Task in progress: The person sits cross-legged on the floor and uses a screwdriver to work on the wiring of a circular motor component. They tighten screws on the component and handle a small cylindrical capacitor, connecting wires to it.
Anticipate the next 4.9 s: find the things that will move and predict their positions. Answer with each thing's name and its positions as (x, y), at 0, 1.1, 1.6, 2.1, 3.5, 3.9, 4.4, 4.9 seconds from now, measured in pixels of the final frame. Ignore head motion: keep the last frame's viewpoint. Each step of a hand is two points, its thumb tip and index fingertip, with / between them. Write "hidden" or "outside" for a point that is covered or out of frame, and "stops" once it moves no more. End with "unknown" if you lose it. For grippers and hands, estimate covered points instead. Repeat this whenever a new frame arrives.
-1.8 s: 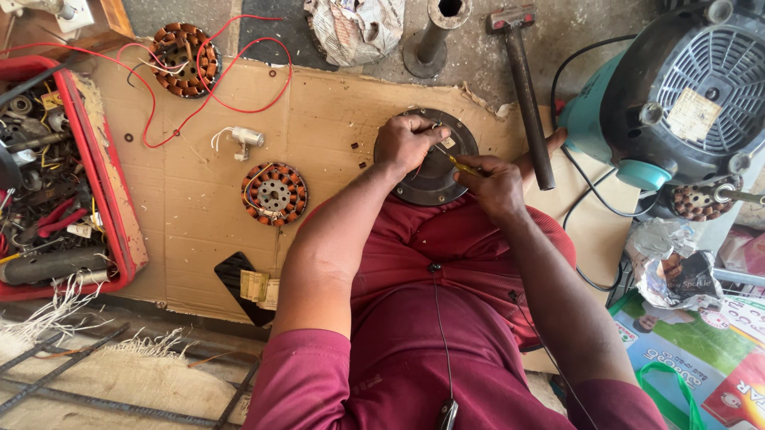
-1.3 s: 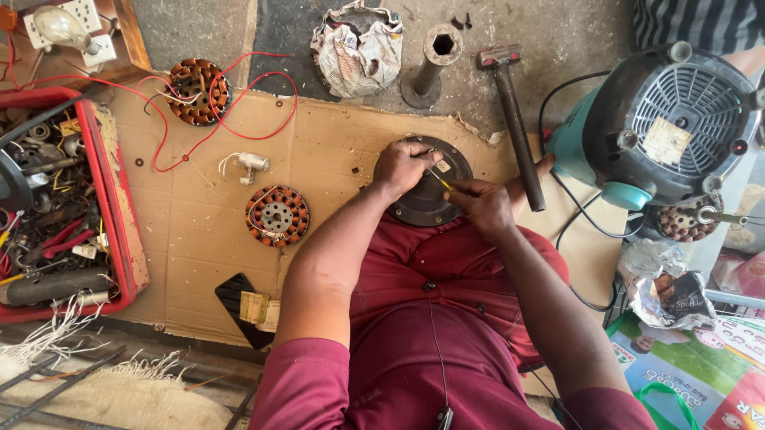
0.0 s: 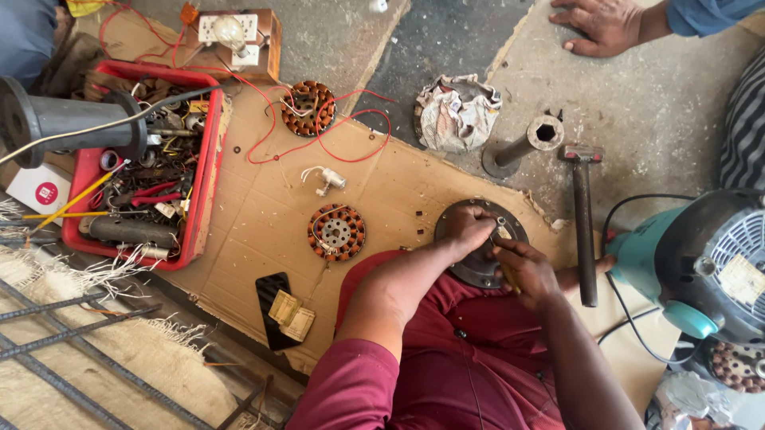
yellow-handled screwdriver: (507, 272) (496, 254) (496, 264) (541, 265) (510, 261) (509, 257) (502, 247) (510, 251)
left hand: (493, 225)/(495, 221) (483, 235)/(482, 232) (488, 231)/(488, 226) (495, 242)/(490, 248) (504, 240)/(502, 224) (500, 241)/(507, 222) (513, 226)/(511, 216) (505, 224)/(508, 217)
right hand: (496, 254)/(493, 244) (491, 267)/(494, 248) (492, 276)/(490, 254) (529, 270)/(527, 256) (507, 267)/(511, 259) (508, 263)/(511, 253) (501, 255)/(499, 247) (509, 260)/(503, 256)

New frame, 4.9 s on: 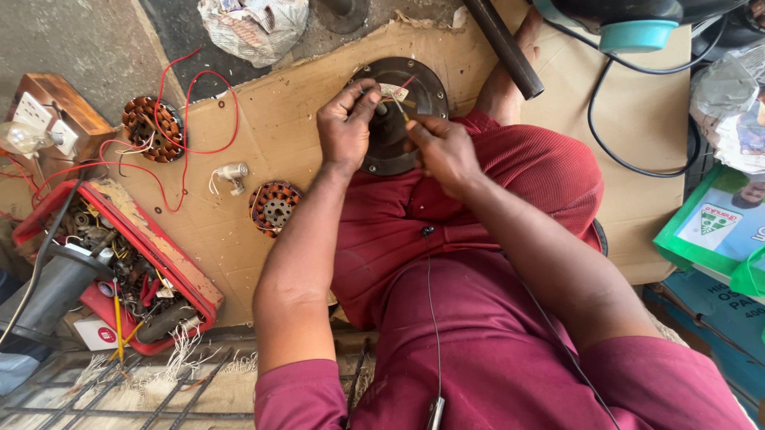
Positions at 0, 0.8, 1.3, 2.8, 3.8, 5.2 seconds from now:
left hand: (377, 93)/(374, 81) (389, 110)/(373, 87) (389, 108)/(373, 89) (385, 89)/(373, 85) (386, 88)/(370, 94) (385, 94)/(376, 87)
right hand: (409, 129)/(405, 126) (409, 135)/(403, 123) (408, 136)/(400, 127) (416, 120)/(416, 116) (415, 123)/(413, 119) (413, 119)/(413, 108)

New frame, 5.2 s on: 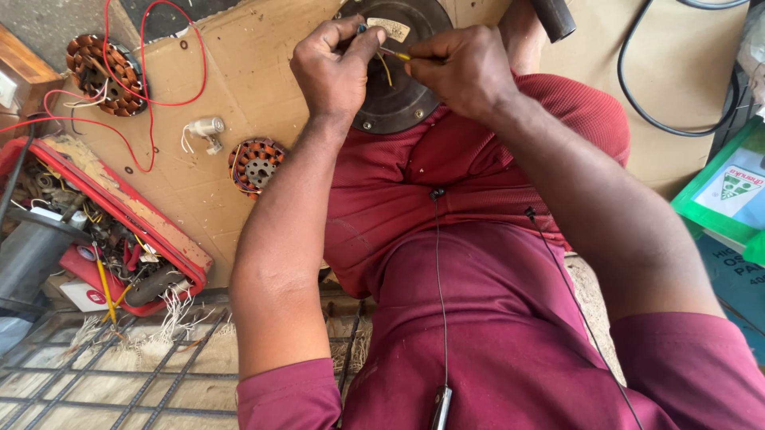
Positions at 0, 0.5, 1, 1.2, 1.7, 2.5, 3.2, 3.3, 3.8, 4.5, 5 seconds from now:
yellow-handled screwdriver: (403, 56) (413, 69) (401, 65) (401, 57) (403, 59) (420, 64) (398, 64) (398, 66) (402, 68) (394, 66) (390, 66)
left hand: (376, 30)/(364, 20) (379, 29)/(367, 20) (378, 24)/(359, 29) (378, 26)/(363, 29) (379, 28)/(365, 25) (382, 32)/(369, 23) (373, 28)/(372, 7) (376, 28)/(377, 12) (380, 30)/(383, 19) (380, 31)/(375, 14) (384, 26)/(374, 15)
right hand: (411, 62)/(411, 48) (422, 74)/(424, 59) (409, 67)/(409, 63) (411, 60)/(413, 55) (412, 64)/(411, 51) (430, 71)/(430, 56) (404, 71)/(404, 61) (403, 73)/(404, 65) (412, 71)/(410, 70) (399, 77)/(399, 68) (398, 73)/(394, 78)

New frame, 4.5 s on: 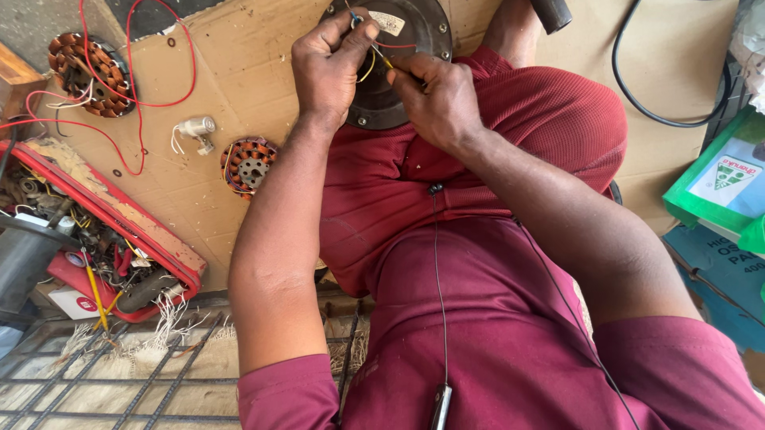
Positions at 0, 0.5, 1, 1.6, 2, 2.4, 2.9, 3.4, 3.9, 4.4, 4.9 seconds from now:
yellow-handled screwdriver: (388, 64) (384, 64) (390, 68) (392, 64) (396, 60) (402, 57) (400, 36) (400, 20) (400, 4) (444, 30) (424, 40)
left hand: (374, 30)/(369, 13) (377, 25)/(367, 13) (373, 25)/(372, 9) (376, 22)/(362, 8) (365, 25)/(357, 8) (362, 10)/(343, 0) (367, 13)/(352, 2) (369, 13)/outside (373, 17)/outside (376, 21)/outside (359, 37)/(363, 25)
right hand: (393, 75)/(393, 67) (392, 71)/(389, 77) (391, 75)/(397, 67) (398, 66)/(391, 77) (396, 65)/(393, 65) (393, 56)/(399, 37) (392, 46)/(399, 38) (388, 38)/(390, 50) (388, 23)/(400, 14) (432, 21)/(441, 27) (386, 49)/(391, 52)

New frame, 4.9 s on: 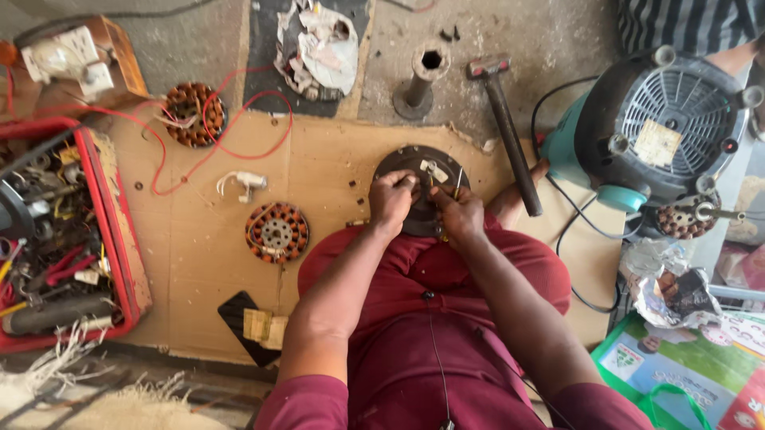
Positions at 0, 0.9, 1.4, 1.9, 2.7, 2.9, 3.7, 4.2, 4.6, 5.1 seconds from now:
yellow-handled screwdriver: (455, 195) (433, 164) (434, 163) (429, 156) (472, 184) (454, 157) (443, 147) (465, 187) (456, 196) (451, 198)
white cylindrical capacitor with bracket and leads: (250, 180) (250, 180) (254, 176) (272, 138) (439, 171) (432, 170) (428, 174) (438, 164) stops
left hand: (419, 175)/(422, 171) (282, 189)/(281, 185) (256, 189)/(250, 183) (273, 152)/(268, 142) (432, 182)/(423, 170) (429, 181)/(419, 171) (426, 179)/(416, 170) (424, 175)/(418, 162) (430, 177)/(422, 159) (429, 180)/(420, 161)
right hand: (432, 189)/(432, 192) (411, 168)/(416, 156) (411, 164)/(421, 156) (404, 158)/(416, 149) (451, 169)/(452, 167) (436, 162)/(441, 157) (420, 160)/(430, 156) (446, 159)/(454, 146) (456, 201)/(458, 194) (450, 205)/(458, 195)

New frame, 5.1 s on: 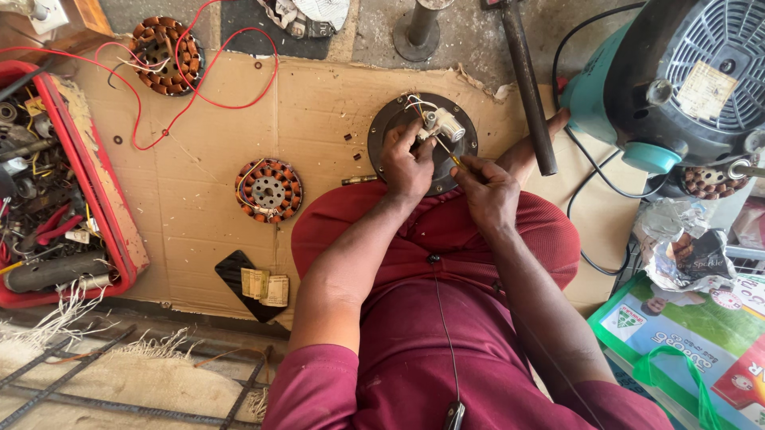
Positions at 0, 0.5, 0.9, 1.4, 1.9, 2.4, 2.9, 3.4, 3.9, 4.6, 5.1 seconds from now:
yellow-handled screwdriver: (457, 162) (457, 164) (456, 156) (458, 166) (456, 158) (457, 171) (451, 163) (445, 165) (436, 163) (433, 161) (446, 170)
white cylindrical capacitor with bracket and leads: (447, 124) (444, 124) (443, 124) (441, 123) (442, 127) (440, 127) (436, 130) (438, 132) (435, 133) (433, 134) (436, 139)
left hand: (432, 141)/(422, 119) (430, 140)/(420, 121) (428, 141)/(419, 121) (426, 142)/(418, 122) (425, 142)/(418, 123) (424, 144)/(418, 128) (427, 138)/(418, 128) (426, 141)/(416, 130) (426, 135)/(412, 130) (423, 138)/(411, 131) (425, 142)/(416, 127)
right hand: (455, 171)/(464, 158) (456, 167)/(459, 161) (459, 157)/(460, 152) (457, 151)/(456, 163) (455, 159)/(458, 156) (456, 152)/(454, 163) (451, 163)/(457, 156) (446, 169)/(447, 159) (445, 162)/(440, 158) (434, 165)/(434, 154) (451, 162)/(443, 166)

